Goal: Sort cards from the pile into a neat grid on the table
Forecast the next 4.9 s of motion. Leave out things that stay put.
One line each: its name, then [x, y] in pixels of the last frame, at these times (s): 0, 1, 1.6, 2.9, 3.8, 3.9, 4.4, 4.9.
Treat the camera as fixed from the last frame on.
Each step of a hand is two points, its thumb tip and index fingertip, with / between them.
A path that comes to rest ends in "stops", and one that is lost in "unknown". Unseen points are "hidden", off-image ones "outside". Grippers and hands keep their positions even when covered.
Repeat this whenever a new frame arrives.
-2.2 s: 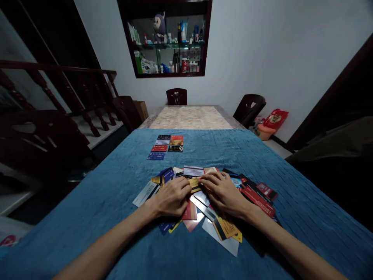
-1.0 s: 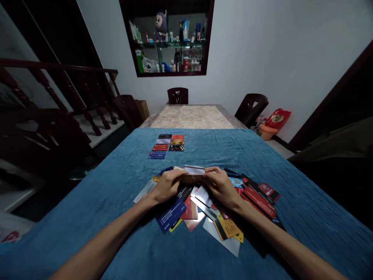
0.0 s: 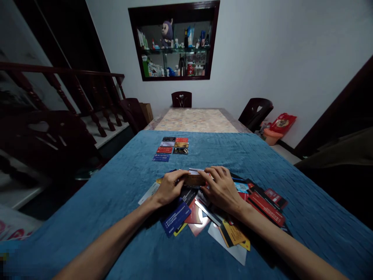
small stack of gold cards: [194, 180] [194, 178] [194, 169] [182, 141] [182, 144] stops
left hand: [183, 179]/[191, 174] [185, 180]/[191, 170] [185, 176]/[191, 162] [177, 144]/[180, 141] [176, 147]/[178, 147] [176, 147]/[178, 147] [176, 147]/[178, 147] [174, 142]/[178, 141]
right hand: [203, 183]/[197, 172] [205, 182]/[198, 171] [202, 175]/[197, 163] [189, 145]/[188, 142] [188, 147]/[187, 146] [187, 148]/[187, 146] [187, 148]/[186, 146] [188, 146]/[186, 143]

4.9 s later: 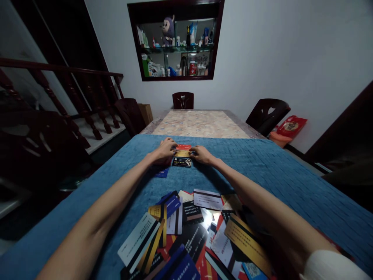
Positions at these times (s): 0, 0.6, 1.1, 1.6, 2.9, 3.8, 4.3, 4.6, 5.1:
small stack of blue cards: [170, 203] [170, 203] [170, 203] [170, 203] [183, 215] [179, 204] [180, 201] [179, 198] [178, 197]
left hand: [174, 151]/[178, 149] [173, 161]/[177, 160] [182, 189]/[187, 187] [169, 213]/[171, 199] [177, 228]/[183, 220] [166, 214]/[179, 211] [163, 211]/[176, 208] [162, 206]/[170, 205] [164, 201]/[168, 201]
right hand: [190, 155]/[189, 152] [196, 161]/[192, 160] [204, 182]/[200, 180] [193, 215]/[186, 208] [190, 223]/[185, 218] [194, 200]/[188, 201] [199, 200]/[188, 200] [199, 201]/[189, 200] [195, 205]/[186, 204]

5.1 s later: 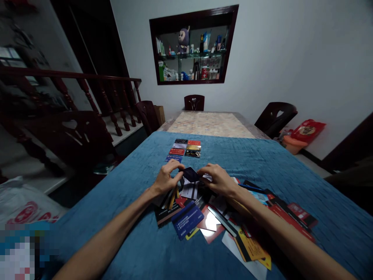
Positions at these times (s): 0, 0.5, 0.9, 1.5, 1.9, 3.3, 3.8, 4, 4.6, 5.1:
small stack of blue cards: [191, 174] [191, 178] [192, 178] [191, 174] [191, 172] [175, 157] stops
left hand: [181, 171]/[185, 172] [188, 176]/[193, 176] [184, 178]/[191, 172] [182, 175]/[187, 169] [180, 175]/[187, 168] [168, 163]/[174, 151] [167, 162]/[171, 154] [167, 163]/[171, 155] stops
right hand: [203, 178]/[196, 177] [194, 181]/[190, 176] [197, 176]/[193, 175] [202, 176]/[195, 170] [200, 179]/[195, 167] [183, 165]/[182, 154] [179, 164]/[179, 156] stops

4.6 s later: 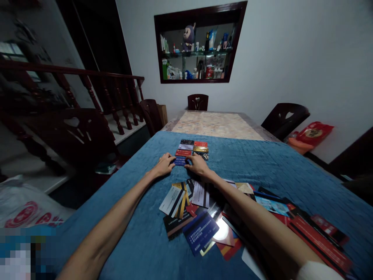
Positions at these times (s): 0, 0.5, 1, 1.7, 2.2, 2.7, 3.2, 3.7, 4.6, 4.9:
small stack of silver cards: [173, 201] [173, 201] [173, 201] [173, 201] [176, 197] [178, 193] [179, 195] [178, 195] [181, 188] [180, 186]
left hand: [174, 164]/[177, 160] [174, 163]/[177, 159] [175, 163]/[177, 159] [177, 166]/[180, 162] [184, 194]/[177, 190] [179, 202]/[176, 197] [179, 207]/[177, 199] [178, 206]/[177, 198] [171, 185]/[175, 187] [169, 184]/[175, 186]
right hand: [185, 166]/[185, 160] [185, 166]/[185, 161] [184, 166]/[185, 160] [202, 175]/[193, 171] [192, 200]/[185, 192] [186, 200]/[181, 195] [186, 201]/[182, 197] [186, 199]/[180, 194] [190, 185]/[185, 185] [191, 185]/[185, 182]

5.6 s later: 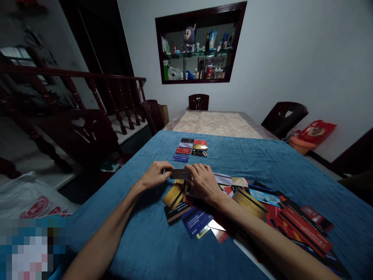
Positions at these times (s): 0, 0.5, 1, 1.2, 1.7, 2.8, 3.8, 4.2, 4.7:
small stack of silver cards: [181, 173] [183, 172] [186, 165] [188, 162] [188, 154] [187, 142] stops
left hand: [170, 172]/[175, 173] [174, 171]/[178, 171] [178, 168]/[184, 158] [180, 168]/[184, 156] [180, 159]/[185, 148] [181, 145]/[183, 141] [180, 146]/[184, 144] stops
right hand: [190, 179]/[184, 168] [192, 173]/[186, 166] [196, 169]/[191, 160] [197, 167]/[193, 158] [194, 161]/[193, 149] [192, 146]/[191, 142] [192, 147]/[191, 147] stops

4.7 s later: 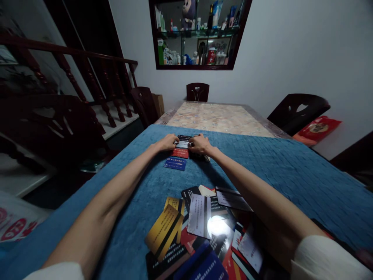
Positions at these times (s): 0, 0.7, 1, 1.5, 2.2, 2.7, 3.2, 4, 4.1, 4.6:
small stack of gold cards with black stripes: [166, 230] [166, 230] [166, 230] [166, 230] [164, 214] [166, 215] [167, 213] [167, 209] [168, 207] [170, 200]
left hand: [174, 145]/[179, 145] [171, 157]/[173, 159] [170, 169]/[174, 171] [171, 189]/[175, 193] [167, 225]/[163, 214] [164, 228]/[165, 215] [151, 227]/[164, 219] [163, 206]/[157, 212] [161, 204]/[158, 209] [160, 198]/[165, 196]
right hand: [190, 148]/[189, 146] [189, 160]/[185, 159] [181, 185]/[177, 185] [172, 247]/[165, 220] [172, 224]/[169, 205] [174, 220]/[172, 206] [177, 212]/[172, 211] [183, 206]/[171, 195] [183, 207]/[172, 196] [184, 207]/[174, 190]

